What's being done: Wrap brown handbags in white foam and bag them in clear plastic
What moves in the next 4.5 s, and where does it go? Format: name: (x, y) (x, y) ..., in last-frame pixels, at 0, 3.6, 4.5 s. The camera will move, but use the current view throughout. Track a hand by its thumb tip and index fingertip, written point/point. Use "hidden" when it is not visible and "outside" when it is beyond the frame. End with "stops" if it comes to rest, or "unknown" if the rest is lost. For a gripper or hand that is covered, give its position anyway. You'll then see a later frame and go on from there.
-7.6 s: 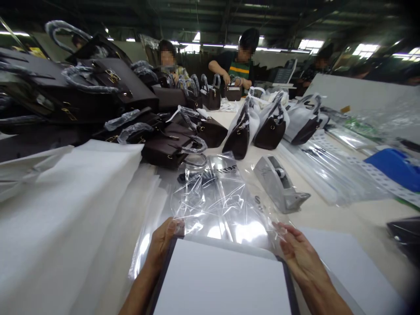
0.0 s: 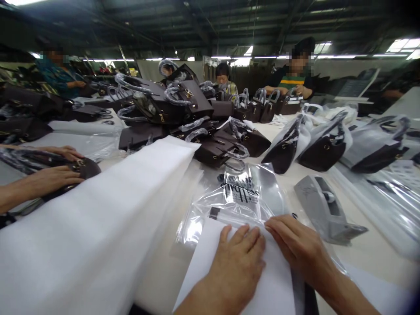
clear plastic bag with black logo: (236, 210) (263, 230) (255, 195)
brown handbag wrapped in white foam: (253, 262) (268, 281) (257, 194)
white cardboard sheet: (236, 271) (279, 250) hidden
left hand: (263, 262)/(264, 240) (207, 242)/(206, 244) (214, 178)/(213, 178)

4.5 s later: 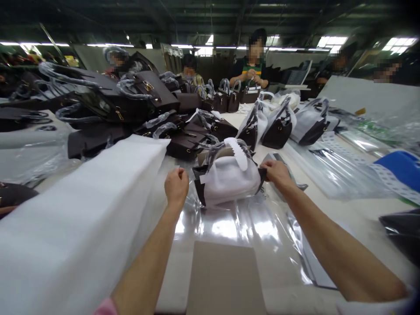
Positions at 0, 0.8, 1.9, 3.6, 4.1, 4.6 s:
clear plastic bag with black logo: (226, 179) (234, 183) (229, 178) (231, 126) (228, 158) (224, 174)
brown handbag wrapped in white foam: (228, 178) (234, 178) (229, 178) (237, 99) (226, 148) (221, 166)
gray-brown cardboard sheet: (224, 280) (233, 294) (233, 207) (239, 117) (223, 170) (223, 194)
left hand: (187, 171)/(186, 172) (224, 190)/(220, 168) (195, 173)/(196, 183) unknown
right hand: (258, 165)/(260, 169) outside/(266, 303) (264, 188)/(263, 170) (362, 89)/(334, 94) outside/(382, 76) (378, 87)/(359, 101)

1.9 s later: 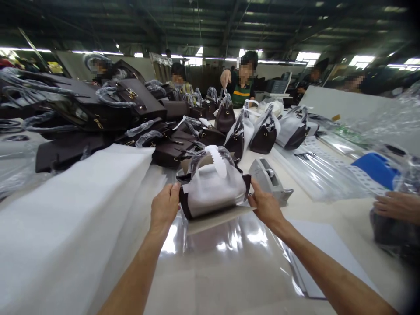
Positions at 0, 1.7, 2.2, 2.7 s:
clear plastic bag with black logo: (215, 188) (207, 137) (197, 174) (193, 192)
brown handbag wrapped in white foam: (215, 188) (211, 110) (193, 164) (190, 184)
gray-brown cardboard sheet: (220, 219) (214, 128) (195, 186) (197, 213)
right hand: (251, 196)/(249, 178) (327, 102)/(302, 106) (375, 78)/(341, 91) (338, 101)/(323, 114)

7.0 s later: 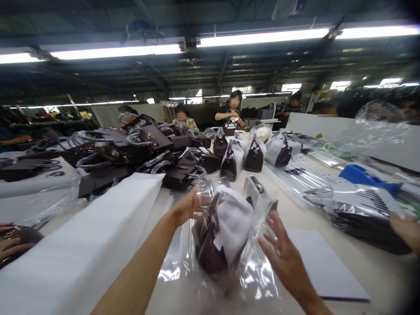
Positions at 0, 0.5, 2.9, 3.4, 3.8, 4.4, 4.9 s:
clear plastic bag with black logo: (226, 236) (241, 229) (223, 224) (231, 221) (228, 230) (223, 248) (220, 246)
brown handbag wrapped in white foam: (223, 229) (239, 227) hidden hidden hidden (223, 238) (222, 238)
gray-brown cardboard sheet: (200, 236) (217, 219) hidden hidden hidden (220, 271) (219, 271)
left hand: (200, 188)/(212, 200) (246, 257)/(215, 214) (171, 229)/(173, 222) (158, 240)/(163, 236) unknown
right hand: (260, 238)/(274, 214) (278, 198)/(272, 199) unknown

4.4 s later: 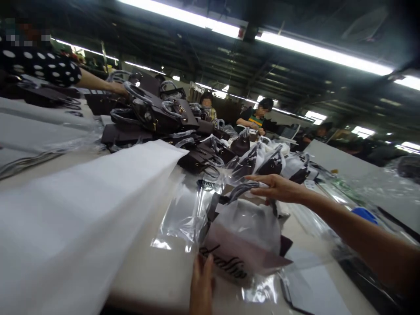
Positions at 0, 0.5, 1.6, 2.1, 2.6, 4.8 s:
clear plastic bag with black logo: (246, 236) (250, 232) (267, 206) (274, 185) (248, 210) (274, 189)
brown handbag wrapped in white foam: (248, 227) (253, 226) (265, 205) (277, 189) (249, 215) (283, 203)
gray-brown cardboard sheet: (240, 255) (248, 255) (264, 227) (275, 214) (248, 236) hidden
left hand: (208, 254)/(201, 249) (229, 201)/(204, 177) (214, 146)/(209, 148) (210, 116)/(209, 118) (199, 154)/(196, 156) unknown
right hand: (251, 193)/(242, 186) (268, 187)/(267, 169) (355, 207)/(350, 211) (366, 160)/(355, 162) unknown

